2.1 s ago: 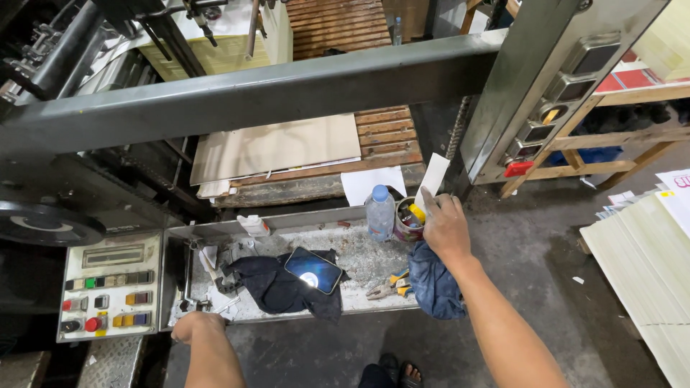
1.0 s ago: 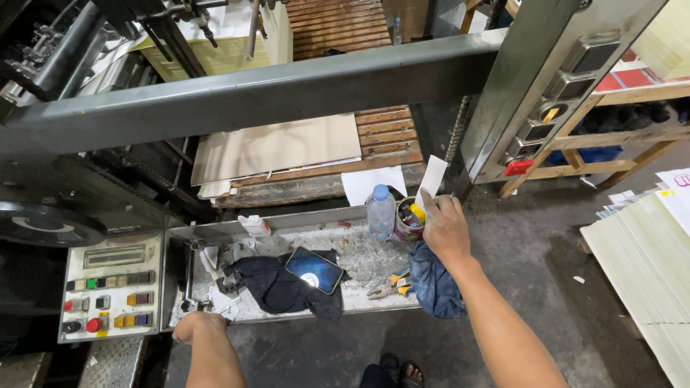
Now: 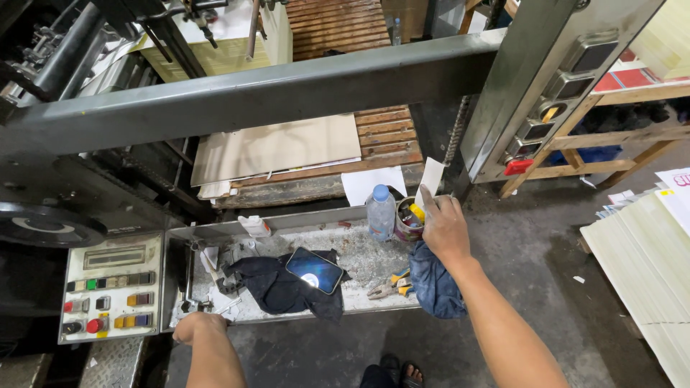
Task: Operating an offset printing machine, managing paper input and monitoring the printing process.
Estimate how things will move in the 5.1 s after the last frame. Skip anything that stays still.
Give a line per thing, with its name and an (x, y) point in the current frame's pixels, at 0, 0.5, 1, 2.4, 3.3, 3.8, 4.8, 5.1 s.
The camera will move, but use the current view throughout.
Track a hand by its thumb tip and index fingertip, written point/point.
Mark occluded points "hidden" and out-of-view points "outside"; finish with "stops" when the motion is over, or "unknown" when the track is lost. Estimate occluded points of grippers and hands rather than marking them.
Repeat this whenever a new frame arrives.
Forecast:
right hand: (430, 213)/(423, 186) (430, 214)/(421, 187) (430, 213)/(417, 190) (431, 214)/(424, 187) (431, 213)/(417, 190) (429, 208)/(429, 191) (430, 188)/(442, 173) (430, 190)/(441, 173)

